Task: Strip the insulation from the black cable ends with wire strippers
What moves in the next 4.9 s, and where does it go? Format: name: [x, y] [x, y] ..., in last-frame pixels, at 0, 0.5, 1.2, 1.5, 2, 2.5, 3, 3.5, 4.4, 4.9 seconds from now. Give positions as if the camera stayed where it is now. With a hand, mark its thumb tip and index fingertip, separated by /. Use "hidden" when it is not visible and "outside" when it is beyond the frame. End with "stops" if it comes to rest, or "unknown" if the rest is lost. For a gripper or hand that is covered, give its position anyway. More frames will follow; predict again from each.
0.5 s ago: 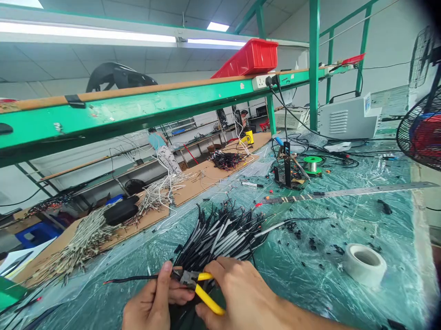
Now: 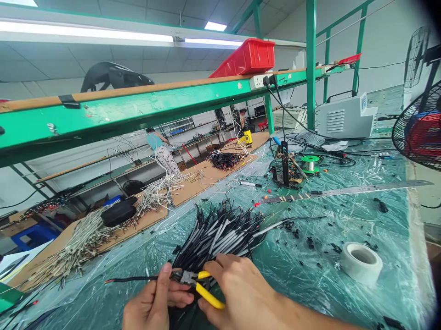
short black cable: [143, 278] [144, 278] [142, 279] [148, 269] [149, 268] [149, 269] [147, 271] [149, 271] [147, 271] [149, 267]
right hand: [206, 307]/[209, 284] [197, 313]/[208, 310] [192, 307]/[200, 323] [190, 307]/outside [204, 308]/[206, 279] [203, 309]/[209, 290] [193, 313]/[215, 314] [200, 308]/[210, 301] [192, 315]/[200, 326] [190, 311]/outside

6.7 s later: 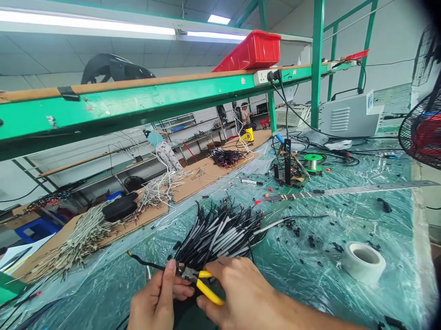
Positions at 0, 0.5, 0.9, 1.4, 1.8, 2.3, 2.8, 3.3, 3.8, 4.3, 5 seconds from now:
short black cable: [154, 266] [150, 264] [150, 267] [155, 266] [147, 271] [146, 267] [143, 268] [145, 270] [147, 274] [138, 280] [143, 274]
left hand: [179, 263]/[185, 282] [176, 259]/[180, 271] [178, 259]/[184, 275] [181, 261]/[186, 275] [177, 260]/[181, 264] [177, 259]/[180, 278] [173, 258]/[179, 279] [175, 259]/[183, 283] [180, 264]/[185, 280] [176, 258]/[183, 273] [179, 261]/[184, 279]
right hand: [205, 299]/[211, 288] [194, 304]/[205, 310] [207, 300]/[207, 272] [207, 297]/[211, 279] [196, 299]/[212, 307] [192, 308]/[206, 324] [205, 300]/[206, 273] [204, 301]/[209, 279] [205, 302]/[208, 280] [194, 298]/[207, 312] [199, 301]/[218, 303]

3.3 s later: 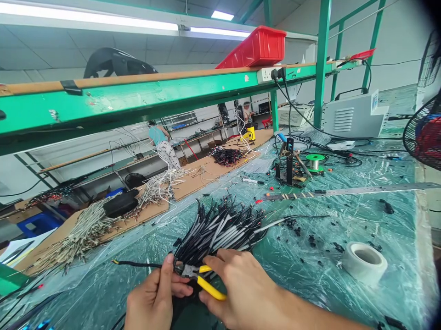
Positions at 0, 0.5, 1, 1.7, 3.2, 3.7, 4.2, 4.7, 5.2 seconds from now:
short black cable: [147, 265] [148, 269] [140, 275] [144, 269] [155, 259] [146, 266] [148, 264] [152, 266] [154, 263]
left hand: [176, 255]/[183, 279] [181, 260]/[185, 276] [177, 254]/[184, 270] [180, 257]/[185, 275] [180, 252]/[183, 268] [172, 259]/[181, 268] [178, 259]/[181, 265] [183, 261]/[184, 266] [181, 260]/[184, 260]
right hand: [204, 297]/[209, 275] [205, 298]/[209, 277] [195, 294]/[208, 308] [200, 297]/[219, 300] [206, 291]/[211, 277] [199, 294]/[219, 294] [208, 295]/[215, 285] [207, 291]/[216, 285] [202, 296]/[217, 295]

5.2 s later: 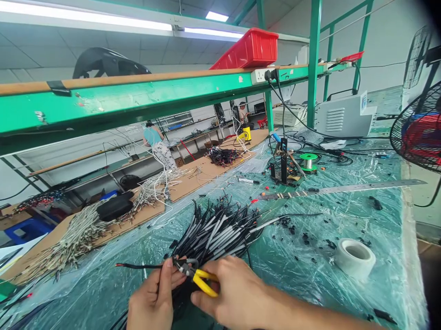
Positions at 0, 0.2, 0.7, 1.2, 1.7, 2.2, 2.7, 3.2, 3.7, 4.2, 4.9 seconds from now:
short black cable: [149, 267] [149, 266] [153, 266] [154, 266] [154, 268] [154, 256] [146, 261] [150, 260] [150, 261] [152, 261] [146, 265]
right hand: [197, 298]/[212, 296] [203, 294]/[207, 275] [206, 289]/[209, 273] [195, 300]/[212, 303] [194, 298]/[213, 301] [190, 299]/[206, 313] [199, 298]/[207, 277] [200, 293]/[204, 268] [200, 294]/[207, 276] [199, 299]/[206, 282] [190, 294]/[202, 309]

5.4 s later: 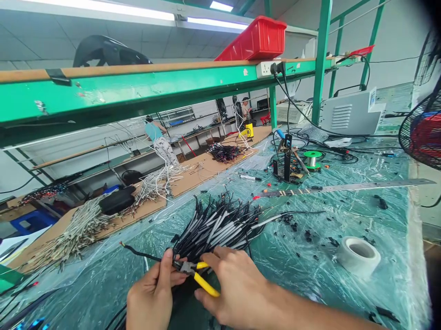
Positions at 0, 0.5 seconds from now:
right hand: [200, 294]/[207, 275] [206, 285]/[207, 256]

